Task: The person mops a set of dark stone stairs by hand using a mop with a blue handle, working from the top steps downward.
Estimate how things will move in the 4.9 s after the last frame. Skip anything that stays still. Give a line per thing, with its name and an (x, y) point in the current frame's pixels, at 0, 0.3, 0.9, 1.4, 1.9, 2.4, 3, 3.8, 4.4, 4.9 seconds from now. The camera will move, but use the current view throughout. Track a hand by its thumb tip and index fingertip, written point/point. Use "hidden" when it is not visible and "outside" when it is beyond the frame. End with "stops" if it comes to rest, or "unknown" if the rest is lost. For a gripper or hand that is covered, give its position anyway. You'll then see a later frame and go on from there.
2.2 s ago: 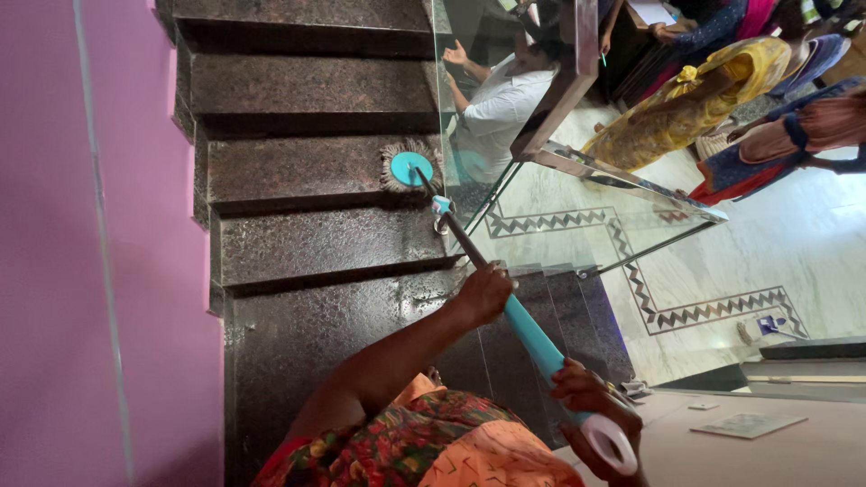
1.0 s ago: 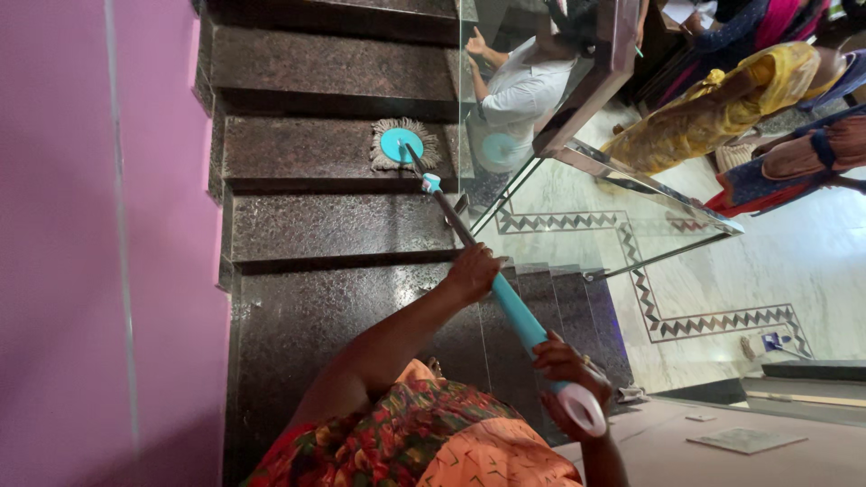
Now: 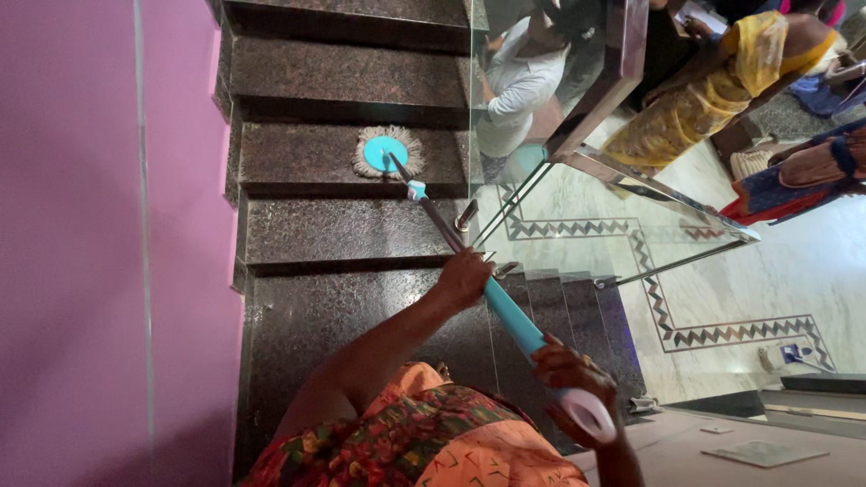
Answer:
spin mop with blue handle: (452, 241) (449, 242) (438, 245) (420, 231) (423, 241) (403, 235) (374, 230) (351, 233) (339, 243) (319, 218)
left hand: (482, 287)/(482, 278) (484, 281)/(487, 273) (465, 288)/(474, 270) (457, 268)/(453, 261) (461, 275)/(465, 264) (443, 272)/(442, 266) (420, 259)/(419, 246) (402, 258)/(398, 250) (386, 265)/(388, 253) (368, 237)/(370, 228)
right hand: (540, 399)/(552, 384) (546, 396)/(559, 386) (539, 403)/(548, 389) (506, 372)/(514, 357) (527, 388)/(539, 372) (510, 381)/(519, 369) (467, 368)/(469, 353) (439, 356)/(443, 342) (446, 370)/(439, 364) (403, 341)/(402, 327)

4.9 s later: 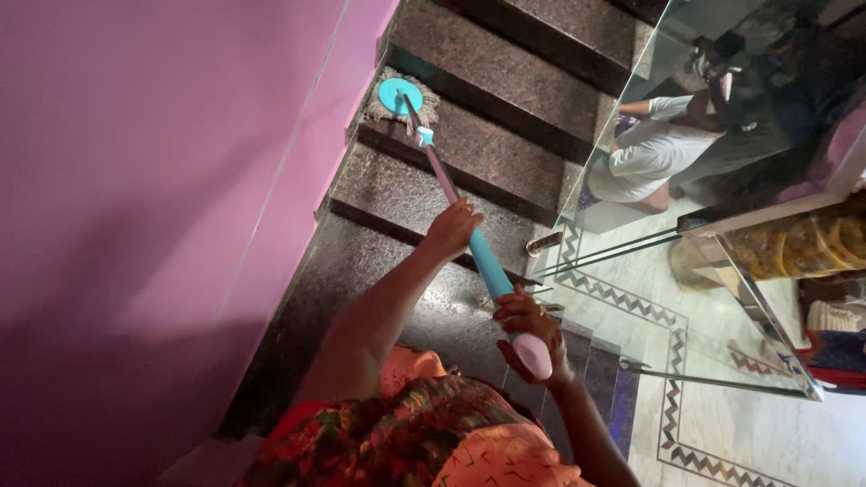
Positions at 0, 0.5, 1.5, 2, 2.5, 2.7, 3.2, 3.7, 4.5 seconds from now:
spin mop with blue handle: (452, 195) (454, 226) (439, 214) (440, 210) (452, 223) (455, 218) (475, 238) (485, 232) (513, 248)
left hand: (472, 228)/(477, 221) (477, 260)/(480, 253) (454, 254)/(455, 247) (447, 250)/(450, 244) (458, 263)/(459, 264) (454, 264)/(457, 255) (483, 282)/(481, 272) (500, 261)/(500, 260) (501, 290)/(517, 271)
right hand: (496, 342)/(506, 329) (511, 384)/(513, 376) (465, 377)/(466, 368) (444, 367)/(449, 359) (446, 392)/(447, 380) (443, 387)/(446, 379) (466, 418)/(476, 409) (474, 394)/(483, 391) (497, 414)/(505, 413)

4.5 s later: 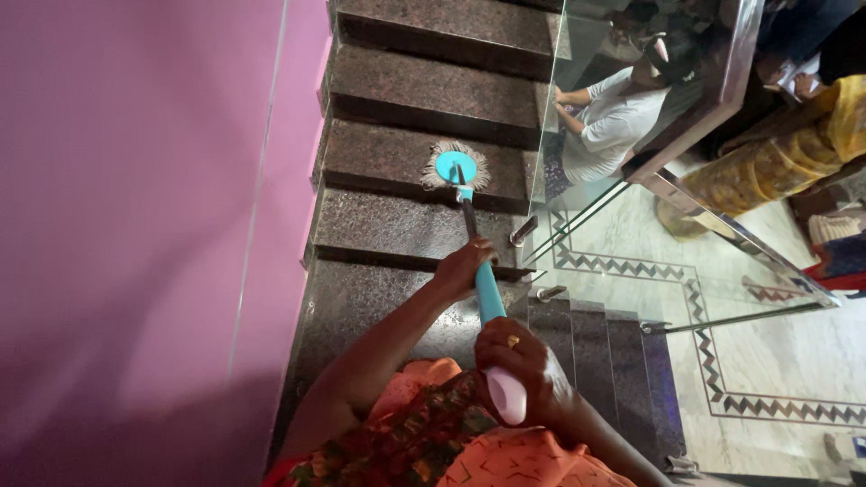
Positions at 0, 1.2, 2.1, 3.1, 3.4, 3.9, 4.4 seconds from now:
spin mop with blue handle: (472, 231) (503, 231) (519, 237) (531, 242) (534, 246) (542, 249) (560, 260)
left hand: (482, 277)/(491, 256) (497, 270)/(507, 253) (515, 297)/(525, 277) (526, 290)/(531, 284) (531, 300)/(538, 285) (544, 300)/(548, 294) (562, 319)/(580, 299)
right hand: (484, 373)/(487, 367) (492, 362)/(496, 350) (501, 349)/(511, 342) (517, 347)/(523, 339) (518, 361)/(529, 354) (531, 361)/(539, 352) (569, 378)/(579, 376)

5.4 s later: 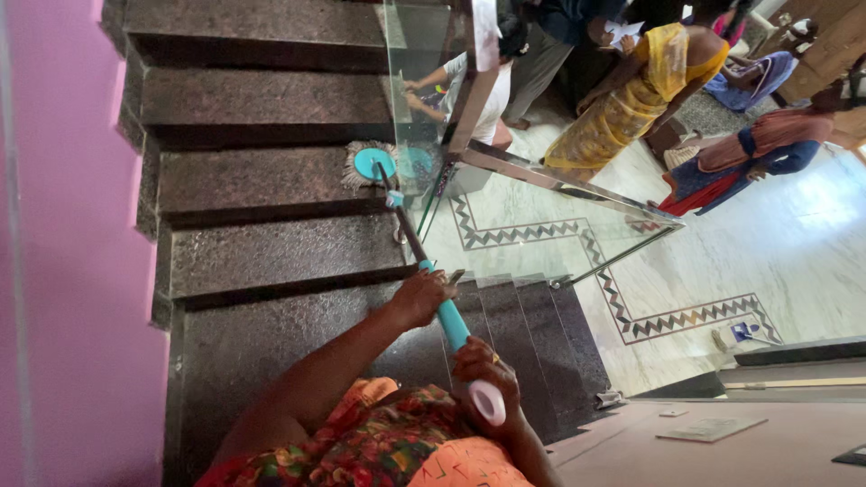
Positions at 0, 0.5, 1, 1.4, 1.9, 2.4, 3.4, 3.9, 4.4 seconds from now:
spin mop with blue handle: (421, 257) (431, 260) (401, 267) (346, 277) (300, 283) (263, 284) (236, 262) (245, 259) (243, 273)
left hand: (435, 304)/(445, 300) (444, 298)/(446, 297) (417, 311)/(420, 310) (384, 314)/(382, 314) (364, 300)/(363, 297) (336, 302)/(334, 294) (311, 280)/(303, 270) (305, 288)/(301, 282) (303, 292)/(297, 291)
right hand: (448, 383)/(459, 375) (475, 397)/(485, 391) (453, 410)/(461, 407) (407, 421)/(415, 418) (341, 438)/(347, 417) (302, 440)/(312, 419) (272, 389)/(256, 389) (311, 410)/(300, 403) (308, 422)/(302, 415)

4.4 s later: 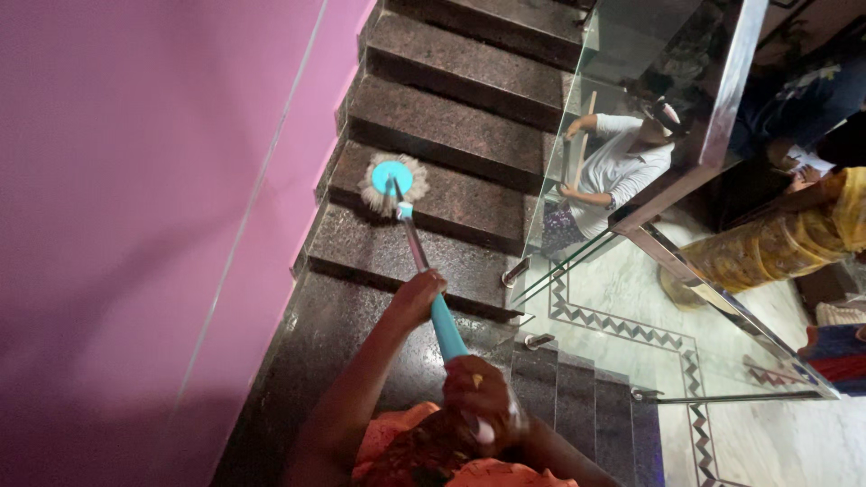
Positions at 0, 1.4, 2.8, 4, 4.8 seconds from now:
spin mop with blue handle: (421, 264) (400, 266) (387, 256) (387, 258) (391, 263)
left hand: (442, 298)/(439, 295) (414, 298)/(417, 287) (406, 299)/(410, 271) (407, 290)/(409, 272) (411, 296)/(413, 273)
right hand: (449, 416)/(450, 406) (434, 436)/(431, 423) (422, 400)/(424, 399) (422, 394)/(417, 391) (421, 404)/(422, 406)

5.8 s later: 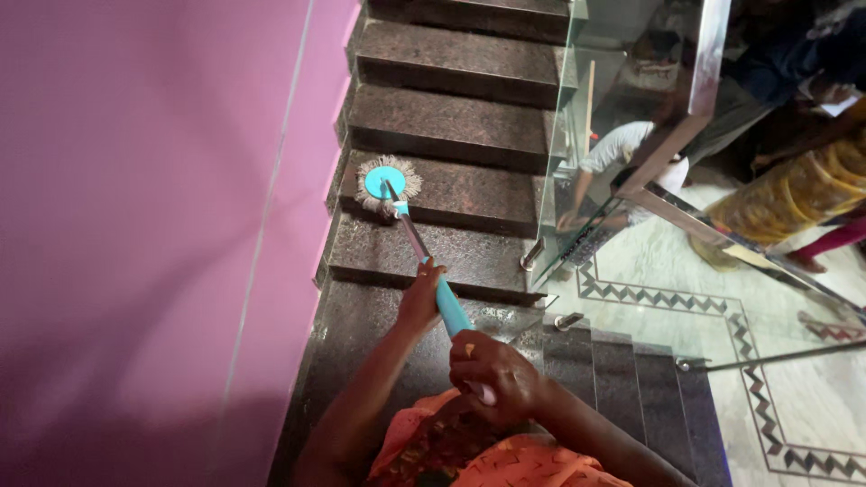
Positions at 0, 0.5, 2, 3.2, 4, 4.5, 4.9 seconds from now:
spin mop with blue handle: (424, 254) (451, 247) (548, 240) (565, 247) (557, 264) (513, 274) (480, 277)
left hand: (452, 295)/(442, 269) (471, 290)/(467, 261) (535, 294)/(550, 265) (564, 297)/(567, 282) (578, 313)/(578, 308) (539, 313)/(544, 308) (517, 320)/(519, 310)
right hand: (472, 392)/(469, 388) (495, 371)/(497, 368) (590, 361)/(592, 357) (572, 362)/(573, 359) (630, 412)/(622, 392) (615, 432)/(613, 423) (607, 414)/(601, 406)

